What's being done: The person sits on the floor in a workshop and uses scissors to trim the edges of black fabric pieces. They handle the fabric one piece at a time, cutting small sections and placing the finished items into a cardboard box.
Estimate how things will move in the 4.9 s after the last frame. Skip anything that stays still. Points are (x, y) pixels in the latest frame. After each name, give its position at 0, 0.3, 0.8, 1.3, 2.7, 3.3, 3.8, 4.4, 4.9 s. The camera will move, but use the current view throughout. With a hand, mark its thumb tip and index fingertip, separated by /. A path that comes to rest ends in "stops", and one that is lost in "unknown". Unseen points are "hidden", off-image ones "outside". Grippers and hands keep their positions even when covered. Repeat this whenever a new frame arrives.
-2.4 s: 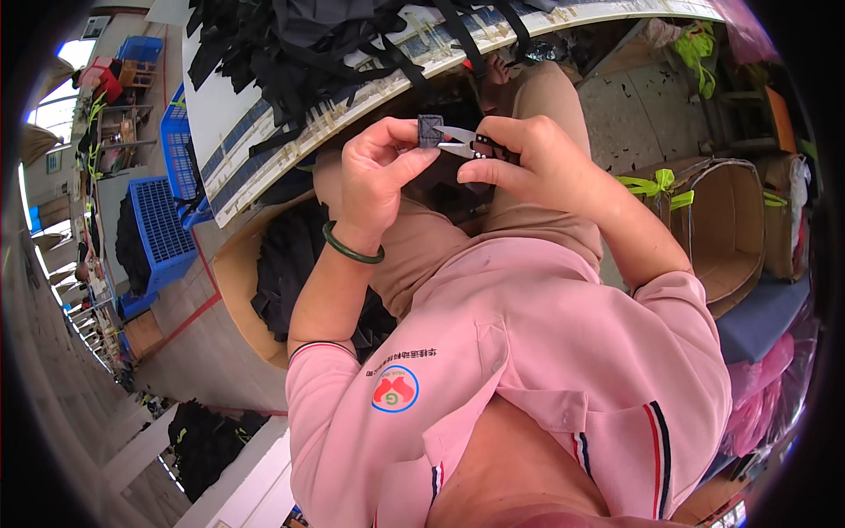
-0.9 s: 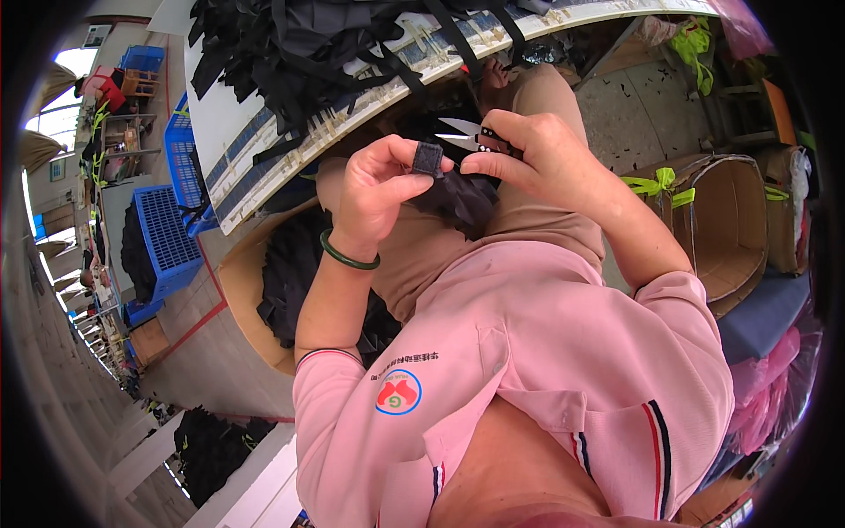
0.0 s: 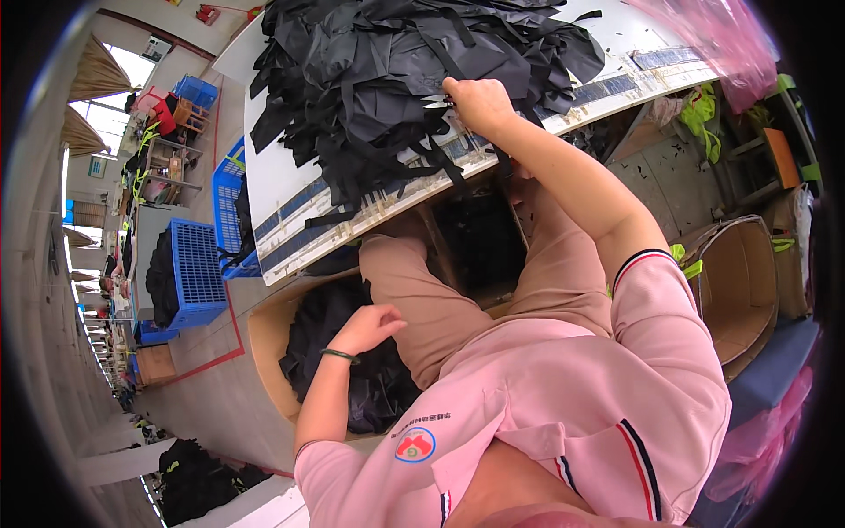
thread snips: (446, 100) (471, 152) (536, 189) (544, 167) (519, 154) (517, 188) (497, 222) (502, 215) (499, 202)
black fabric piece with strap: (442, 66) (445, 102) (469, 147) (439, 184) (422, 201) (458, 221) (458, 242) (483, 275) (481, 248)
left hand: (402, 326)/(397, 322) (417, 200)/(421, 196) (439, 157)/(430, 149) (460, 234)/(442, 236) (403, 222)/(398, 191) (475, 243)/(453, 206) (459, 256)/(447, 236) (486, 239)/(496, 220) (474, 247)/(465, 230)
right hand: (460, 104)/(455, 91) (479, 154)/(475, 141) (514, 194)/(514, 195) (501, 188)/(507, 175) (481, 186)/(492, 183) (482, 224)/(490, 210) (488, 230)/(485, 207) (469, 250)/(469, 242) (472, 224)/(476, 219)

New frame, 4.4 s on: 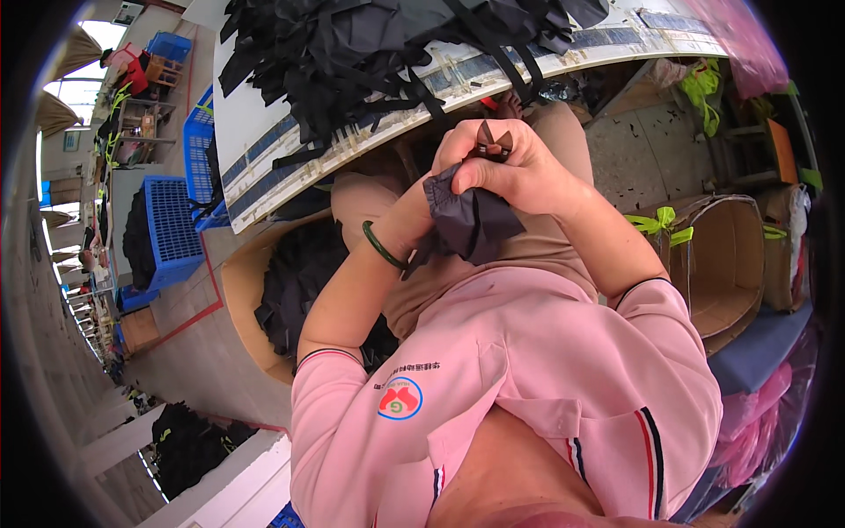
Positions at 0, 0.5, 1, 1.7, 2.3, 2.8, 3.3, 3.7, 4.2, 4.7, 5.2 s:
thread snips: (492, 145) (488, 132) (489, 122) (489, 140) (454, 171) (462, 173) (480, 172) (481, 177) (482, 184) (487, 188) (493, 213)
black fabric piece with strap: (467, 214) (466, 183) (462, 194) (440, 173) (445, 163) (445, 172) (445, 190) (450, 204) (453, 217) (455, 224) (438, 250)
left hand: (472, 173)/(484, 154) (457, 182)/(447, 163) (441, 178)/(438, 167) (419, 168)/(414, 153) (439, 178)/(426, 169) (447, 183)/(435, 175) (441, 186)/(435, 177) (439, 195)/(438, 182) (442, 208)/(443, 197) (446, 218)/(448, 209) (431, 239)/(440, 230)
right hand: (452, 183)/(452, 174) (456, 156)/(461, 150) (458, 158)/(456, 155) (476, 168)/(478, 163) (443, 202)/(468, 194) (449, 198)/(467, 192) (465, 196)/(487, 201) (471, 208)/(500, 199) (476, 214)/(502, 191) (481, 217)/(507, 200) (495, 247)/(518, 220)

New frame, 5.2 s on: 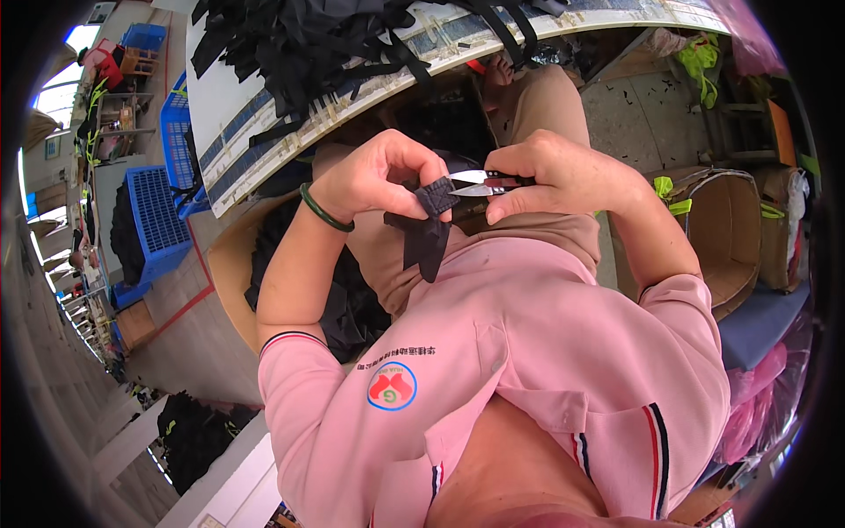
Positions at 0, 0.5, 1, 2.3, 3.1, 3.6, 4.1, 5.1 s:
thread snips: (488, 183) (480, 195) (477, 202) (481, 153) (475, 155) (509, 104) (474, 135) (467, 51)
black fabric piece with strap: (428, 227) (428, 243) (428, 247) (451, 183) (451, 181) (372, 209) hidden hidden
black fabric piece with strap: hidden hidden hidden hidden hidden hidden outside (439, 80)
left hand: (419, 215)/(429, 205) (425, 227)/(441, 222) (430, 230)/(442, 224) (436, 165)/(442, 147) (446, 165)/(446, 153) (328, 268)/(325, 261) (283, 6)/(263, 2) (453, 177)/(445, 157)
right hand: (492, 222)/(516, 191) (488, 227)/(506, 195) (486, 232)/(507, 199) (474, 186)/(503, 167) (471, 182)/(505, 159) (497, 123)/(517, 109) (470, 155)/(483, 137) (439, 72)/(442, 70)

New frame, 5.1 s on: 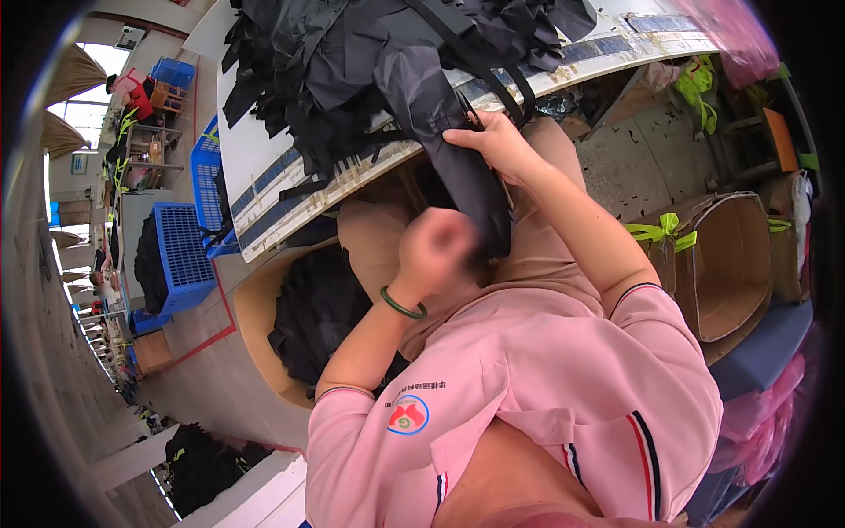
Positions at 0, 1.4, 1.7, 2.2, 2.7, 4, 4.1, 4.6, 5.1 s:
thread snips: (471, 117) (512, 179) (479, 201) (487, 192) (489, 166) (473, 192) (464, 207) (455, 205) (456, 206)
black fabric piece with strap: (449, 145) (435, 231) (431, 245) (459, 250) (458, 202) (431, 194) (433, 194) (435, 192) (439, 197)
left hand: (462, 235)/(455, 217) (455, 222)/(433, 198) (446, 231)/(436, 207) (450, 211)/(469, 198) (462, 220)/(451, 197) (425, 200)/(415, 194) (424, 199)/(415, 188) (437, 208)/(427, 198) (444, 212)/(437, 203)
right hand: (448, 138)/(451, 136) (468, 207)/(469, 185) (470, 211)/(468, 185) (458, 224)/(457, 220) (459, 191)/(460, 187) (464, 215)/(476, 214) (456, 227)/(474, 236) (443, 233)/(463, 220) (446, 233)/(464, 224)

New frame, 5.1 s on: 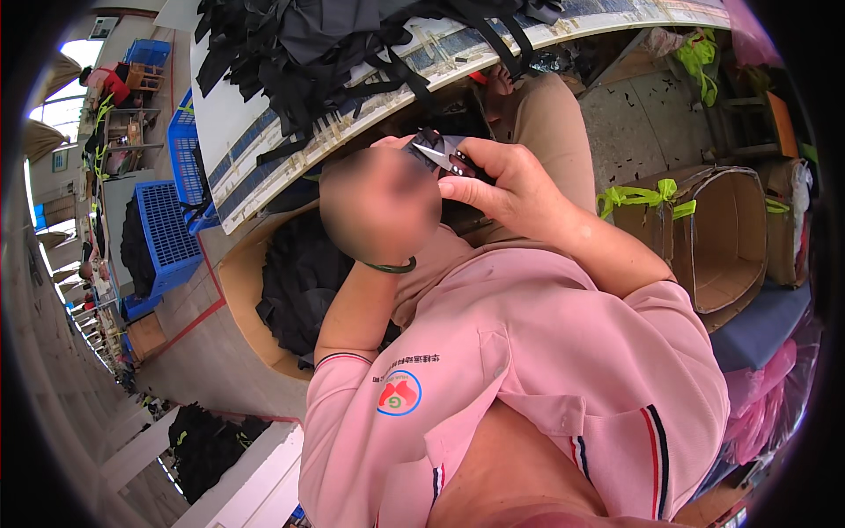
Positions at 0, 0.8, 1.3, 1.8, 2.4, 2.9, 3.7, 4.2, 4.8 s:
thread snips: (449, 160) (457, 159) (474, 157) (488, 157) (485, 163) (487, 163) (494, 183) (485, 206) (483, 214)
black fabric piece with strap: (429, 150) (435, 161) (452, 188) (453, 191) (457, 195) (459, 196) (445, 227) (442, 249) (444, 257)
left hand: (435, 167)/(427, 156) (442, 170)/(429, 162) (436, 185)/(433, 165) (441, 189)/(440, 175) (444, 190)/(443, 173) (450, 191)/(450, 173) (438, 217)/(446, 204) (434, 237)/(446, 228) (441, 244)/(456, 237)
right hand: (439, 190)/(458, 180) (440, 183)/(461, 179) (467, 190)/(498, 182) (483, 194)/(511, 172) (484, 201)/(510, 171) (484, 201)/(508, 171) (498, 221)/(511, 187) (493, 241)/(506, 206) (492, 245)/(510, 210)

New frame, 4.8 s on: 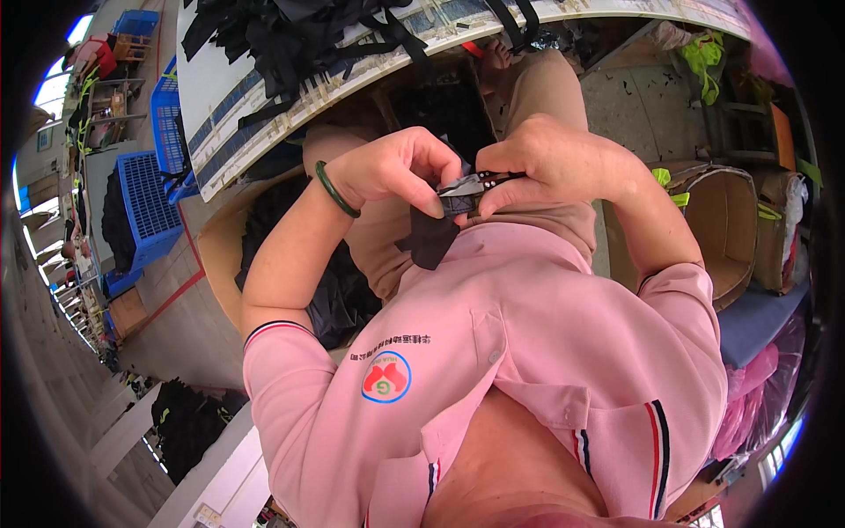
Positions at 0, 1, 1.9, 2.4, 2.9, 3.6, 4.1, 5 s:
thread snips: (479, 182) (482, 134) (504, 110) (462, 122) (495, 108) (524, 44) (557, 75) (530, 95)
black fabric piece with strap: (434, 227) (453, 159) (353, 154) hidden hidden hidden hidden hidden
black fabric piece with strap: hidden hidden hidden outside outside (416, 51) (430, 77) (451, 146)
left hand: (432, 212)/(448, 206) (441, 146)/(441, 128) (330, 213)/(327, 203) (292, 33)/(277, 15) outside (395, 115)/(365, 87) (408, 142)/(402, 95) (450, 148)/(421, 125)
right hand: (488, 216)/(508, 180) (471, 170)/(505, 149) (492, 135)/(520, 120) (460, 143)/(475, 121) (486, 119)/(496, 108) (464, 59)/(501, 67) (487, 108)/(512, 100) (458, 119)/(484, 104)

